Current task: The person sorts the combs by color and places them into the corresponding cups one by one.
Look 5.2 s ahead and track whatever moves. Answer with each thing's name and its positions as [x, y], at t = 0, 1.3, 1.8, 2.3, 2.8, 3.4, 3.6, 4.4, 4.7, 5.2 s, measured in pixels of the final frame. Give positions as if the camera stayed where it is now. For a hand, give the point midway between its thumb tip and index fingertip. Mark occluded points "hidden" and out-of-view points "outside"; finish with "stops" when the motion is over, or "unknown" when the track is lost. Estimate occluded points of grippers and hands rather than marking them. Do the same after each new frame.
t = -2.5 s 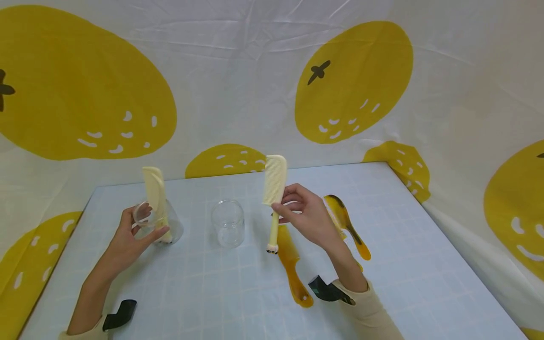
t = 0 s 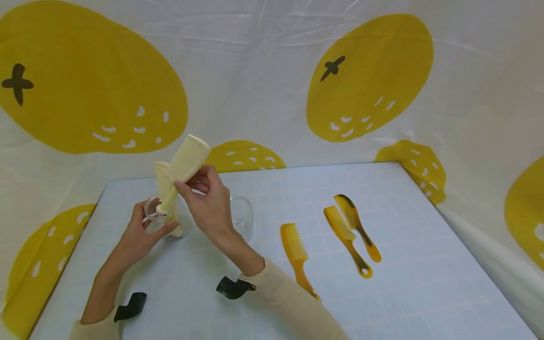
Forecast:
cream comb with thin handle: [179, 175] [147, 193] [138, 194] [134, 195] [135, 203] [148, 207] [152, 207] [157, 208] stops
left hand: [161, 213] [159, 212] [159, 210] [159, 209] [159, 210] [161, 212] [161, 215] [154, 238] [166, 250] [191, 255]
right hand: [178, 179] [145, 198] [136, 198] [133, 198] [137, 202] [149, 208] [157, 213] [180, 237] [193, 248] [215, 255]

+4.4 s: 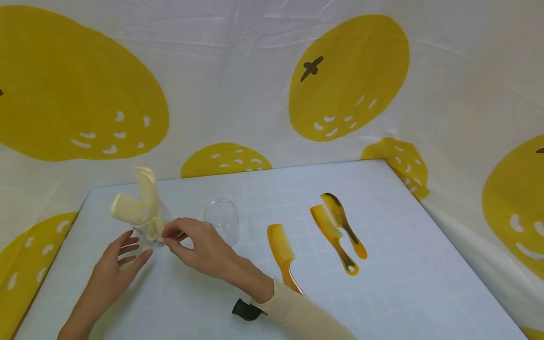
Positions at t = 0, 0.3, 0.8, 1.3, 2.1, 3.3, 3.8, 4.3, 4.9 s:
plain amber comb with handle hole: [285, 261] [285, 261] [285, 261] [285, 261] [285, 261] [285, 261] [285, 261] [276, 254] [285, 250]
left hand: [137, 244] [149, 255] [175, 259] [196, 253] [208, 236] [217, 220] stops
right hand: [160, 242] [174, 252] [197, 258] [223, 257] [258, 255] [272, 256] [273, 255] [275, 254] [280, 248]

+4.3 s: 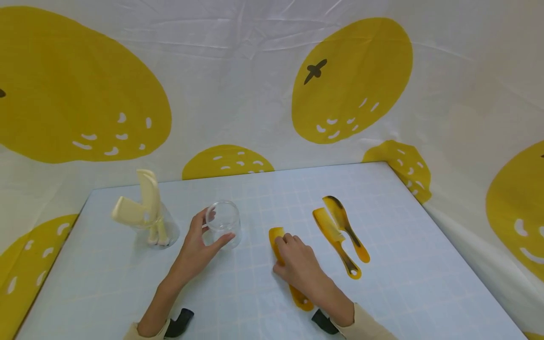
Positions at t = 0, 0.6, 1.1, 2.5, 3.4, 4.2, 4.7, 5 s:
plain amber comb with handle hole: [280, 258] [288, 253] [282, 246] [275, 205] [268, 174] [243, 185] [236, 195] [230, 206]
right hand: [278, 258] [283, 251] [281, 244] [279, 200] [279, 175] [251, 181] [241, 190] [235, 198]

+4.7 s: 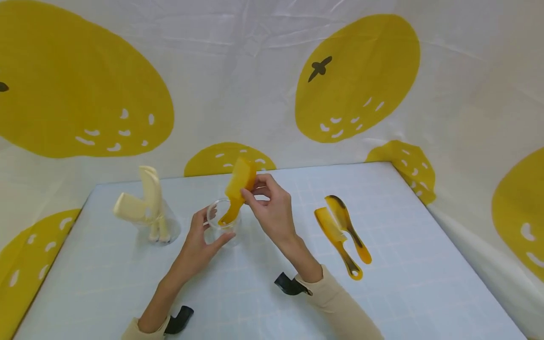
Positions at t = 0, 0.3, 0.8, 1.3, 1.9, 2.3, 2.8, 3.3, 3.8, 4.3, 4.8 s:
plain amber comb with handle hole: [237, 194] [231, 205] [229, 209] stops
amber comb with dark-streaked handle and hole: [337, 242] [337, 242] [337, 242] [337, 242] [337, 242] [337, 242] [337, 242] [337, 242] [337, 242] [337, 242] [329, 225]
right hand: [242, 188] [237, 196] [238, 200] [253, 197] [279, 197] [293, 201] [305, 211] [316, 221] [324, 224] [327, 229] [326, 229]

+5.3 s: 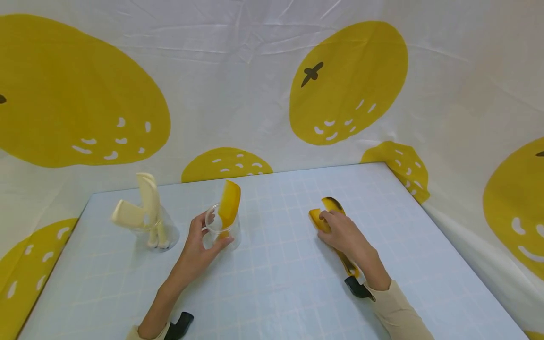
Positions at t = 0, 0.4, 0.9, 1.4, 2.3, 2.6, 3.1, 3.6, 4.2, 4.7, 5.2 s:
amber comb with dark-streaked handle and hole: [323, 226] [324, 226] [318, 226] [317, 232] [306, 214] [299, 206] [291, 189] [277, 180] [250, 178] [231, 185] [221, 199]
right hand: [321, 228] [320, 226] [319, 227] [314, 228] [310, 207] [305, 200] [301, 183] [288, 174] [260, 173] [239, 179] [225, 192]

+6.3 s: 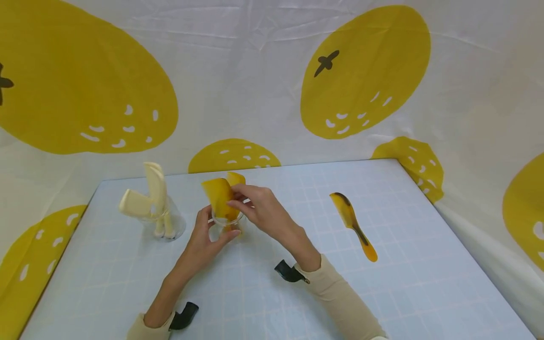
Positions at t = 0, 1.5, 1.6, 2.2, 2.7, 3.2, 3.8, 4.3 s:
right hand: [226, 203] [251, 198] [256, 198] [287, 196] [311, 196] [331, 197] [343, 201] [346, 207]

